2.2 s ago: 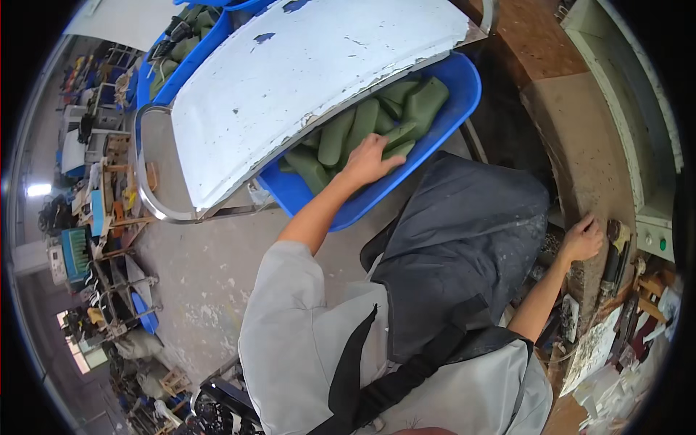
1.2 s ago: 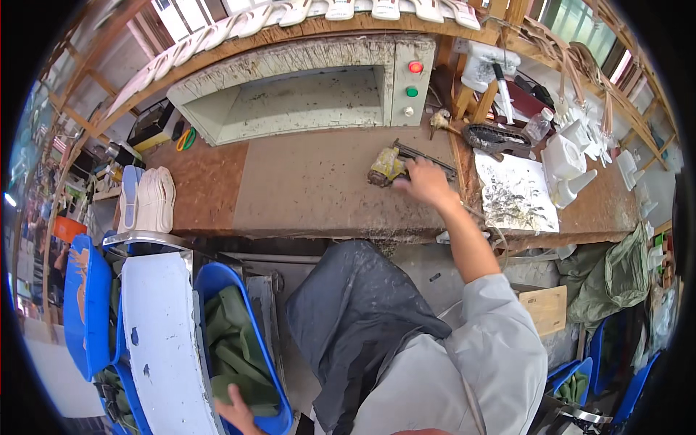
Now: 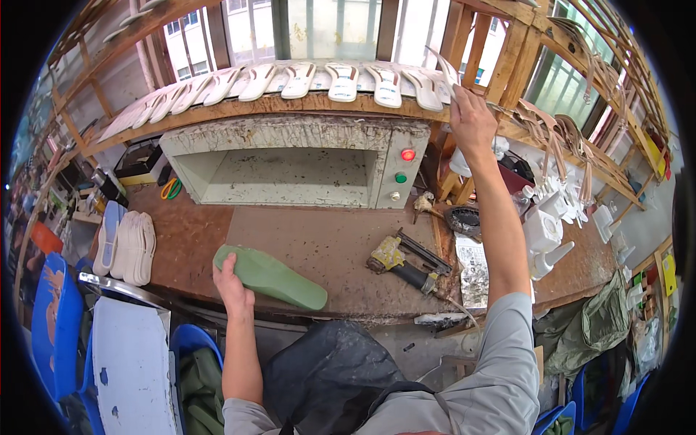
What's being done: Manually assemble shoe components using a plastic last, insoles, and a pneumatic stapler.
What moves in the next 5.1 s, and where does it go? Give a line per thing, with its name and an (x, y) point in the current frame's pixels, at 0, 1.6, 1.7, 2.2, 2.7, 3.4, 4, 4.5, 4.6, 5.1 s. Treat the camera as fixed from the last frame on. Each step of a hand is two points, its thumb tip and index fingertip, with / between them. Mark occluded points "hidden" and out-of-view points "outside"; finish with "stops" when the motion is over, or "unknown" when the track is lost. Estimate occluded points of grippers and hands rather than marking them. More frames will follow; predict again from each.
green plastic shoe last: (272, 276) (263, 295) (264, 297) (269, 281) (269, 287) (273, 275) (240, 252) (254, 260) (259, 260) (253, 271)
bunch of white printed insoles: (446, 74) (252, 200) (253, 208) (300, 228) stops
white insole with blue print: hidden hidden hidden hidden (338, 205) (344, 195) (284, 262) (292, 280) (295, 279) (281, 285)
left hand: (233, 254)/(229, 245) (217, 276)/(214, 263) (219, 276)/(215, 263) (232, 264)/(224, 251) (233, 266)/(224, 251) (244, 252)/(231, 242) (253, 251)/(242, 235) (264, 265)/(257, 252) (268, 264)/(260, 252) (262, 275)/(254, 253)
right hand: (455, 100)/(458, 87) (347, 209)/(343, 198) (337, 221)/(327, 209) (314, 220)/(336, 203) (338, 204)/(342, 204) (357, 200)/(349, 198) (303, 286)/(303, 244) (305, 299)/(311, 256) (308, 303)/(312, 256) (293, 314)/(299, 260)

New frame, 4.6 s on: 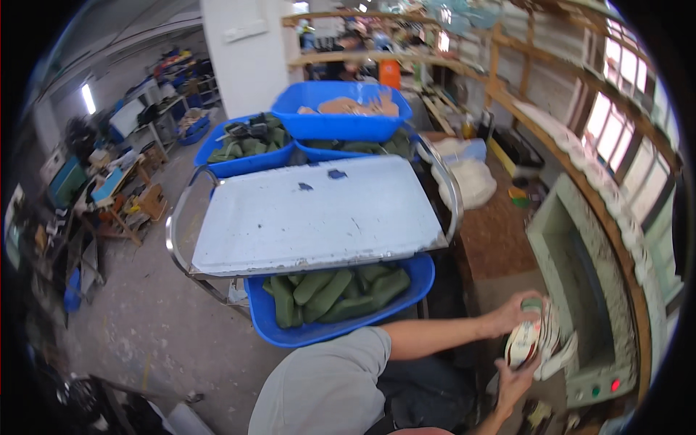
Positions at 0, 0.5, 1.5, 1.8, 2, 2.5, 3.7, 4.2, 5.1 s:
green plastic shoe last: (531, 308) (520, 311) (511, 314) (509, 312) (503, 316) (491, 323) (530, 322) (529, 323) (488, 281)
yellow pneumatic stapler: (536, 417) (536, 417) (536, 417) (536, 417) (536, 417) (536, 417) (531, 409) (529, 398) (530, 428)
white insole with blue print: (524, 343) (524, 335) (522, 331) (520, 332) (522, 321) (509, 314) (533, 344) (531, 344) (503, 297)
left hand: (539, 319)/(544, 309) (538, 319)/(544, 305) (537, 328)/(542, 309) (537, 325)/(540, 310) (537, 307)/(538, 301) (520, 269)/(521, 270) (547, 331)/(550, 324) (546, 335)/(549, 327) (449, 326)/(471, 276)
right hand: (501, 359)/(537, 346) (495, 351)/(539, 339) (491, 351)/(539, 336) (490, 351)/(538, 335) (490, 349)/(544, 334) (487, 361)/(510, 359) (517, 422)/(541, 402) (511, 416)/(531, 395) (455, 344)/(472, 325)

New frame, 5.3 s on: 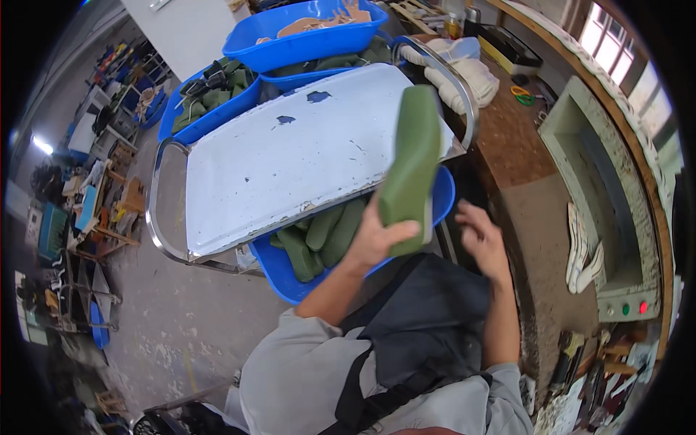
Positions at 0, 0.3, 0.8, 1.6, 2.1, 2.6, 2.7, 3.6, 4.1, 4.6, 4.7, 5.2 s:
green plastic shoe last: (411, 169) (339, 153) (394, 81) (413, 77) stops
green plastic shoe last: hidden hidden hidden hidden hidden hidden hidden (488, 275) (548, 234) (544, 239) (539, 239) (549, 243)
white insole with blue print: (476, 212) (355, 199) hidden hidden hidden hidden hidden hidden hidden hidden hidden hidden
metal cart with white top: (304, 152) (321, 153) (319, 173) (320, 160) stops
left hand: (416, 228)/(412, 185) (340, 184)/(342, 163) (413, 86)/(405, 86) (485, 280)/(489, 266) (352, 253)/(344, 239) (371, 240)/(357, 220) (368, 229)/(354, 209) (474, 251)/(482, 226) (551, 188)/(555, 184) (545, 198)/(546, 191) (538, 197)/(539, 190) (551, 201)/(554, 194)
right hand: (465, 224)/(470, 198) (479, 112)/(478, 120) (480, 146)/(477, 151) (586, 284)/(587, 282) (564, 284)/(567, 283) (565, 286)/(564, 285) (564, 283)/(565, 283) (512, 273)/(490, 262) (614, 244)/(623, 242) (644, 160)/(651, 154) (644, 157)/(653, 150) (589, 269)/(596, 278)

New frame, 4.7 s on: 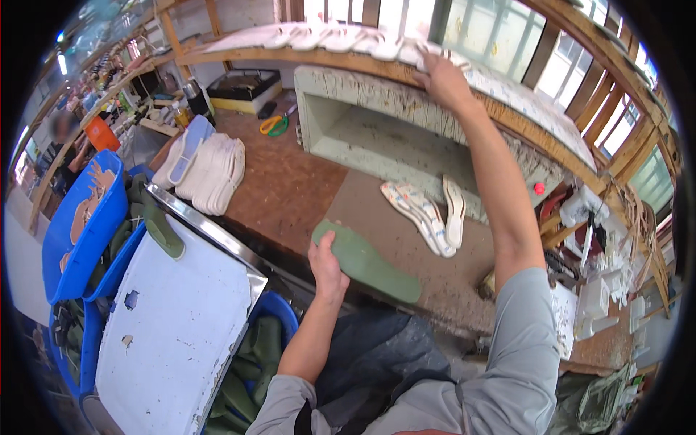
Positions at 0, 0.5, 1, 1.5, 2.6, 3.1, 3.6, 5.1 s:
green plastic shoe last: (368, 262) (379, 259) (374, 251) (374, 251) (373, 252) (371, 257) (364, 314) (383, 235)
stack of white printed insoles: hidden hidden hidden (627, 58) outside outside (359, 130) (338, 209)
left hand: (332, 233)/(331, 220) (346, 228)/(345, 213) (333, 217)/(339, 214) (333, 216)/(339, 212) (336, 227)/(333, 216) (332, 233)/(325, 219) (321, 285)/(323, 268) (405, 245)/(393, 220)
right hand: (417, 73)/(423, 54) (447, 212)/(461, 208) (605, 87)/(611, 78) unknown

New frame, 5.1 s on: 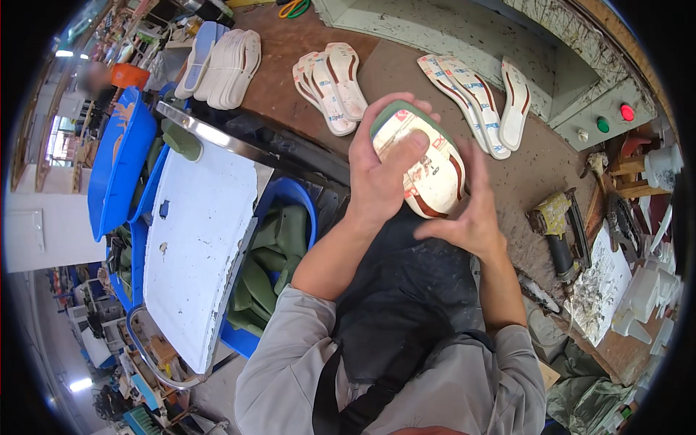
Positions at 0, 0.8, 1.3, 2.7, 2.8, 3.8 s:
green plastic shoe last: (397, 117) (387, 136) (389, 137) hidden hidden (427, 141)
yellow pneumatic stapler: (560, 231) (560, 231) (560, 231) (562, 219) (561, 220) (517, 260)
white insole with red stripes: (422, 163) (418, 170) (421, 174) (425, 158) (433, 161) (452, 188)
left hand: (420, 133)/(409, 97) (430, 169)/(416, 115) (432, 157)/(418, 118) (396, 98)/(401, 81) (410, 104)/(415, 86) (466, 163)/(463, 128)
right hand: (416, 229)/(465, 143) (410, 224)/(456, 150) (409, 225)/(461, 152) (530, 236)/(555, 218) (538, 239)/(564, 219) (507, 295)/(520, 245)

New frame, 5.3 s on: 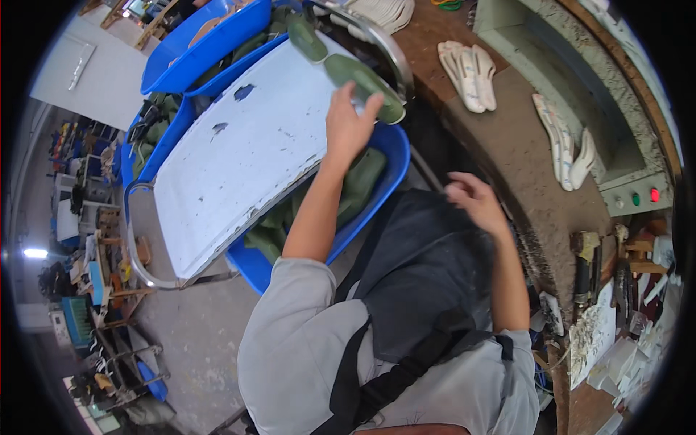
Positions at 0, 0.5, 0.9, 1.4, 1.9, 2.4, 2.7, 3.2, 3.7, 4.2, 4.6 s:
green plastic shoe last: hidden hidden (413, 205) (514, 150) (529, 168) (527, 138) (536, 123) (548, 120) (529, 141) (514, 156) (513, 158)
white insole with red stripes: (583, 159) (583, 159) (583, 159) (583, 159) (590, 151) (557, 148) (556, 150) (568, 143) (552, 143) (532, 147) (532, 148)
left hand: (382, 103)/(363, 98) (363, 164)/(349, 149) (404, 233)/(411, 220) (500, 98)/(509, 97) (531, 130)/(532, 119) (542, 113)/(547, 105) (562, 142)/(560, 118) (569, 151)/(563, 124) (554, 125)/(553, 115) (510, 94)/(513, 96) (513, 94)/(515, 96)
right hand: (454, 190)/(453, 177) (447, 201)/(444, 195) (446, 207)/(420, 214) (549, 162)/(556, 164) (581, 160)/(600, 157) (526, 186)/(566, 164) (523, 190)/(568, 167) unknown

